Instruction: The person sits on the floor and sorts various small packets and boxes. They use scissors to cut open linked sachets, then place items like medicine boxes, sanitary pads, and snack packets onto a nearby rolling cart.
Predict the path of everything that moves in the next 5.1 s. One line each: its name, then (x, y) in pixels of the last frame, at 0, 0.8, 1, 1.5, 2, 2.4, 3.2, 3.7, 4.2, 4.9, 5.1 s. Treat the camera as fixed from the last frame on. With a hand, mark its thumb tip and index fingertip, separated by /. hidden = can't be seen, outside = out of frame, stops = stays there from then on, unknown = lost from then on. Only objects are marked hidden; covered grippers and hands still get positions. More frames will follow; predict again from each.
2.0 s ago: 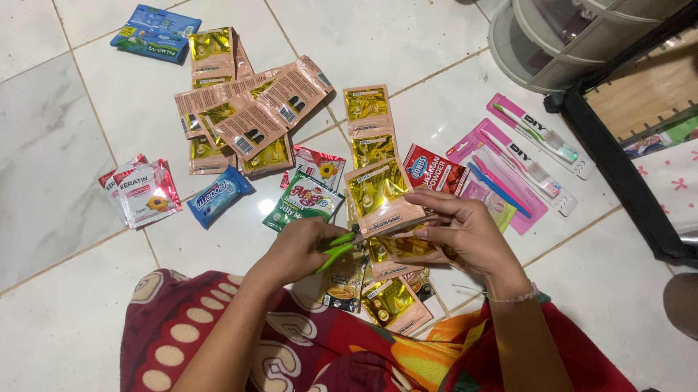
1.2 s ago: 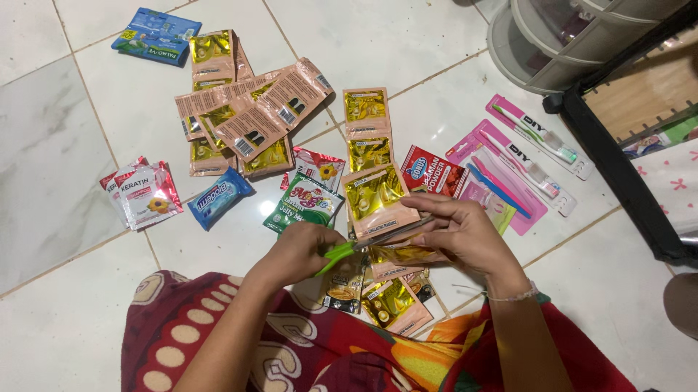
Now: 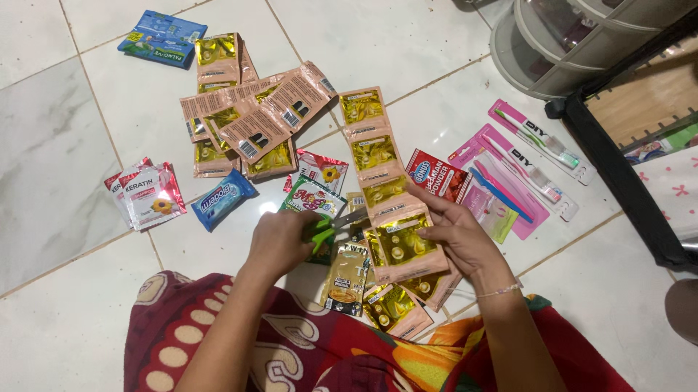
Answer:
green-handled scissors: (330, 226) (316, 237) (325, 238) (332, 240) (331, 241) (331, 241) (331, 240) (331, 240) (332, 242) stops
peach and gold sachet strip: (384, 185) (413, 174) (406, 178) (396, 182) (396, 182) (396, 183) (395, 184) (394, 183) (393, 184) (388, 185) (387, 186)
left hand: (318, 240)/(320, 220) (300, 265)/(307, 246) (311, 259)/(316, 249) (322, 257)/(328, 246) (322, 254)/(330, 247) (323, 253)/(330, 242) (320, 254)/(331, 241) (320, 251)/(328, 243) (325, 256)/(330, 245) stops
right hand: (420, 233)/(410, 184) (440, 227)/(435, 172) (433, 232)/(423, 175) (425, 236)/(414, 181) (427, 238)/(415, 182) (428, 237)/(416, 182) (428, 242)/(414, 184) (426, 241)/(414, 184) (427, 244)/(413, 186) (421, 245)/(406, 186) (418, 244)/(410, 180)

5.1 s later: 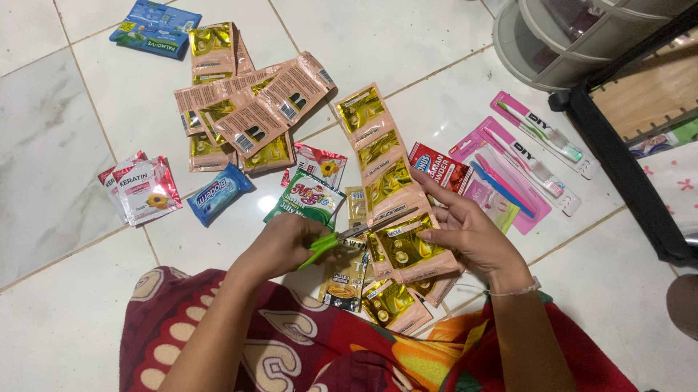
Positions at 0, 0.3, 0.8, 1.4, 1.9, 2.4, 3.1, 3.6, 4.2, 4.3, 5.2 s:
green-handled scissors: (337, 238) (342, 242) (342, 241) (343, 244) (326, 237) (326, 239) (328, 216) (337, 223) (336, 224) (337, 226) (346, 236)
peach and gold sachet strip: (388, 181) (382, 185) (382, 185) (364, 157) (364, 162) (364, 173) (374, 188) (380, 201) (425, 190) (432, 188) (406, 201)
left hand: (330, 250)/(330, 246) (338, 262)/(332, 250) (336, 255)/(334, 246) (337, 265)/(334, 253) (316, 256)/(311, 245) (317, 250)/(313, 243) (319, 226)/(320, 211) (330, 231)/(331, 213) (326, 245)/(318, 228) (323, 248)/(318, 231) (337, 257)/(343, 242)
right hand: (419, 240)/(412, 175) (414, 248)/(403, 180) (413, 247)/(402, 181) (415, 250)/(401, 185) (423, 235)/(416, 193) (401, 221)/(406, 208) (408, 234)/(400, 200) (403, 218)/(392, 210) (447, 191)/(441, 176) (453, 189)/(446, 175) (425, 216)/(423, 179)

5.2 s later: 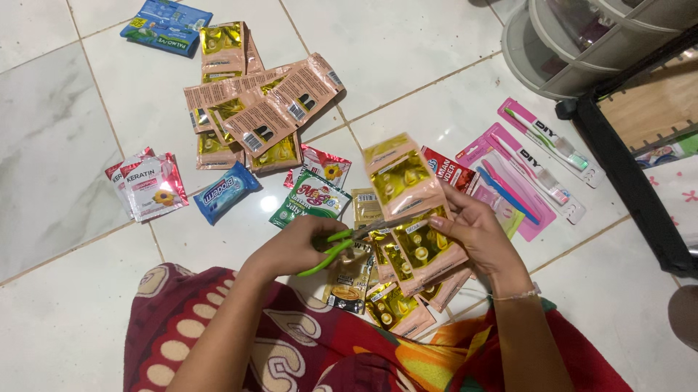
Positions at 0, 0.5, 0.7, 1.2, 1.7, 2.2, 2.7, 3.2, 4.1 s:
right hand: (434, 219)/(432, 181) (433, 220)/(433, 177) (433, 220)/(433, 177) (434, 220)/(432, 180) (435, 211)/(431, 204) (442, 201)/(430, 199) (447, 196)/(438, 198) (452, 193)/(439, 195) (452, 192)/(439, 193)

